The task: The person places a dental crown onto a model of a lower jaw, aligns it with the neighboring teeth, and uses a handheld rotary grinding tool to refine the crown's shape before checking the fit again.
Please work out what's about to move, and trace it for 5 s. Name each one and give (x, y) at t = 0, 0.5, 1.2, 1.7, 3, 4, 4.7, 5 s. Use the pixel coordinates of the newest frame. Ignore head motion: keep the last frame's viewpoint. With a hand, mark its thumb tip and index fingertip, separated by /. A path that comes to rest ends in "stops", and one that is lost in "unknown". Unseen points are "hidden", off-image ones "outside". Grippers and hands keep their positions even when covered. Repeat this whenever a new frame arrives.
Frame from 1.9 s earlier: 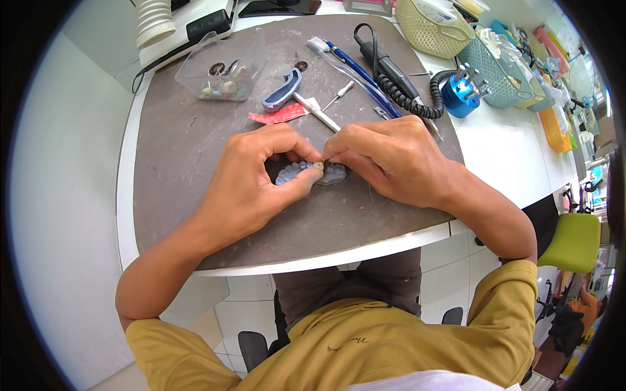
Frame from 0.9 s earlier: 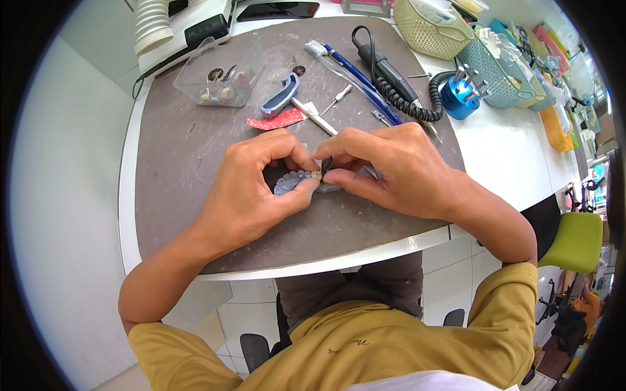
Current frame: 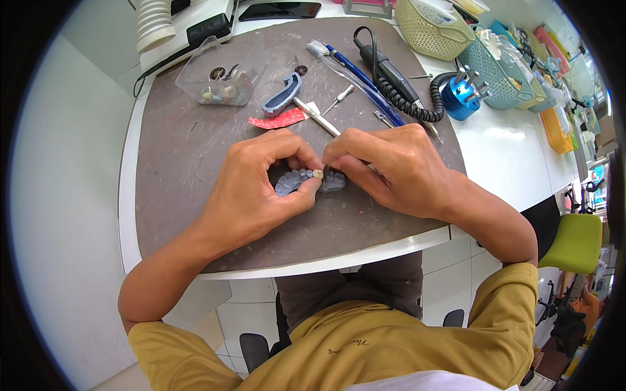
small ivory dental crown: (318, 174) (316, 171) (305, 117) (322, 94) (356, 137) (378, 177) (354, 140) (358, 149)
blue-grey lower jaw model: (309, 180) (308, 177) (296, 167) stops
black and silver rotary grinding tool: (393, 77) (393, 77) (391, 77) (396, 54) (450, 53) (511, 81) (470, 193) (467, 196)
small black piece of articulating paper: (326, 171) (335, 126) (345, 124) stops
left hand: (311, 183)/(306, 169) (309, 183)/(306, 170) (302, 127)/(302, 107) (323, 99)/(318, 83) (359, 146)/(358, 123) (374, 182)/(381, 165) (347, 145)/(351, 126) (350, 149)/(357, 130)
right hand: (341, 161)/(337, 159) (364, 127)/(350, 116) (385, 96)/(406, 96) (389, 75)/(417, 74) (398, 73)/(408, 59) (451, 61)/(429, 77) (390, 177)/(412, 138) (388, 186)/(406, 145)

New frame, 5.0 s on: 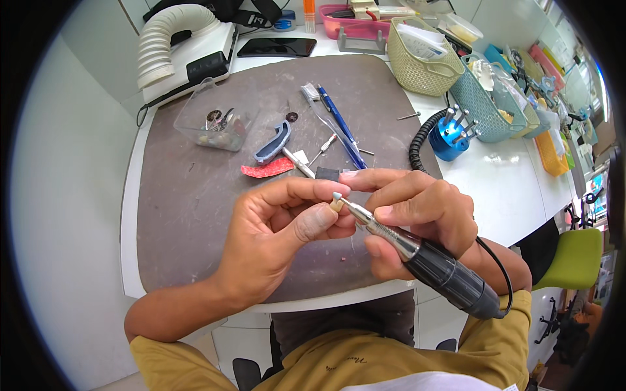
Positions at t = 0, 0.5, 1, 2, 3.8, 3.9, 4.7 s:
small ivory dental crown: (335, 206) (336, 208) (336, 208) (335, 206) (315, 183) (315, 182) (330, 196)
left hand: (327, 208)/(336, 187) (326, 210)/(337, 189) (325, 210)/(336, 189) (324, 209)/(336, 188) (302, 192)/(318, 167) (301, 191)/(317, 165) (311, 198)/(329, 184)
right hand: (364, 239)/(377, 207) (361, 249)/(374, 209) (359, 253)/(373, 212) (355, 239)/(378, 214) (373, 237)/(393, 198) (373, 237)/(393, 198) (362, 238)/(375, 203)

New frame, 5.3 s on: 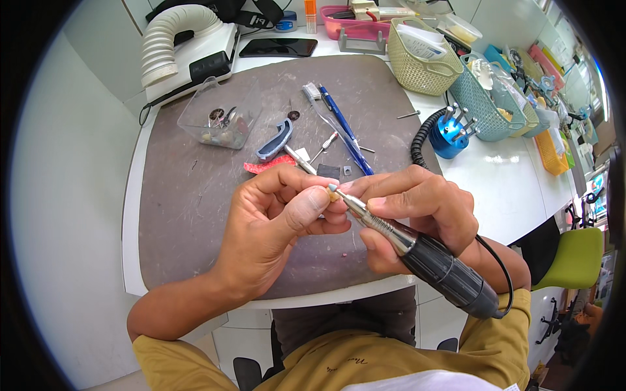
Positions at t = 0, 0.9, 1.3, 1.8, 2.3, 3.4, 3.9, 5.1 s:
small ivory dental crown: (332, 195) (333, 195) (333, 195) hidden hidden (332, 193) (332, 194) (307, 153)
black and silver rotary grinding tool: (423, 254) (422, 253) (424, 252) (424, 252) (424, 252) (424, 251) (422, 251) (392, 121)
right hand: (349, 231)/(369, 202) (352, 231)/(366, 201) (352, 231)/(368, 198) (352, 233)/(370, 202) (353, 230)/(368, 201) (355, 228)/(368, 201) (358, 225)/(373, 199) (368, 138)/(376, 111)

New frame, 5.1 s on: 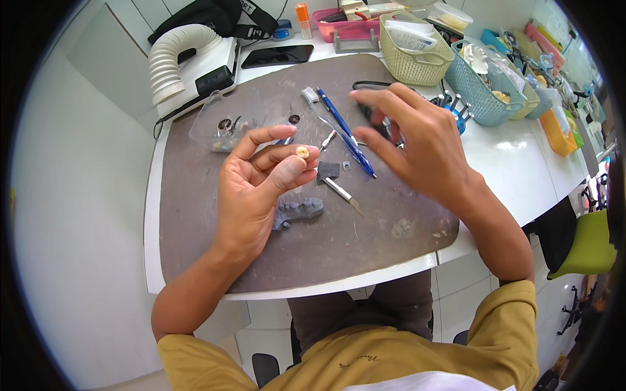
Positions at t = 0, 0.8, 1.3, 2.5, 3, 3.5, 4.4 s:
small ivory dental crown: (302, 152) (334, 152) (331, 161) (332, 161) (329, 168) (331, 171) (332, 173)
blue-grey lower jaw model: (296, 211) (297, 210) (294, 177) (320, 170) stops
left hand: (297, 157)/(291, 130) (298, 219)/(300, 184) (313, 176)/(312, 141) (320, 173)/(311, 145) (320, 179)/(313, 148) (324, 187)/(311, 149) (324, 190)/(312, 149)
right hand: (359, 133)/(365, 107) (335, 159)/(324, 154) (336, 169)/(321, 152) (340, 168)/(340, 159) (339, 174)/(338, 167) (339, 170)/(337, 159) (336, 170)/(328, 176)

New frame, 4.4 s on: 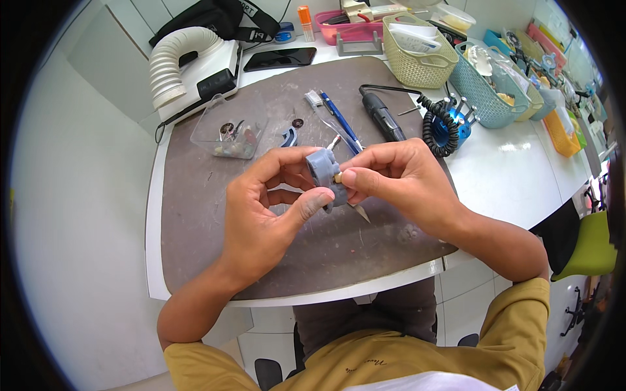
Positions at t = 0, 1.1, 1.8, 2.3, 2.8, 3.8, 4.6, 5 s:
small ivory dental crown: (338, 178) (338, 183) (335, 174) (259, 117) (279, 131) (320, 211) stops
blue-grey lower jaw model: (327, 177) (328, 178) (326, 172) (268, 127) (283, 142) (324, 212) stops
small black piece of articulating paper: hidden hidden hidden (334, 176) (345, 169) (334, 207) (329, 214) (328, 215)
left hand: (331, 196)/(318, 153) (332, 201)/(324, 151) (329, 189)/(322, 143) (264, 133)/(248, 108) (285, 148)/(264, 121) (311, 219)/(311, 200) (309, 218)/(315, 204) (308, 218)/(313, 206)
right hand: (342, 175)/(335, 181) (342, 183)/(338, 184) (342, 170)/(338, 177) (350, 181)/(329, 165) (360, 167)/(349, 157) (360, 200)/(341, 196) (355, 212)/(344, 205) (359, 214)/(347, 209)

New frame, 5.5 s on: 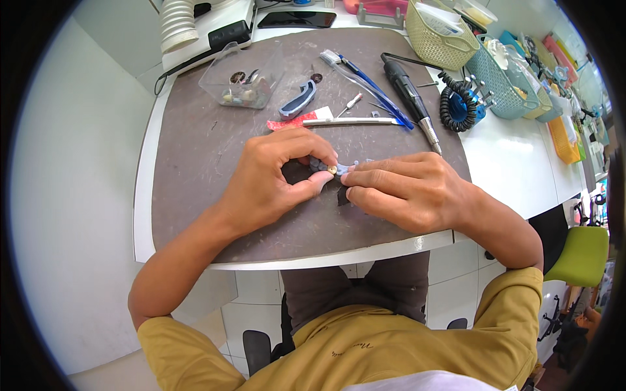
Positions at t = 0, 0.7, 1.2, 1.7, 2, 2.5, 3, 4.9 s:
small black piece of articulating paper: (343, 195) (346, 169) (343, 171) (343, 169) (340, 173) (341, 172) (350, 156) (340, 170)
right hand: (371, 201)/(369, 192) (372, 174)/(360, 167) (370, 178)/(357, 170) (372, 178)/(357, 168) (365, 173)/(341, 157) (365, 173)/(341, 154) (363, 176)/(339, 160) (363, 182)/(349, 160)

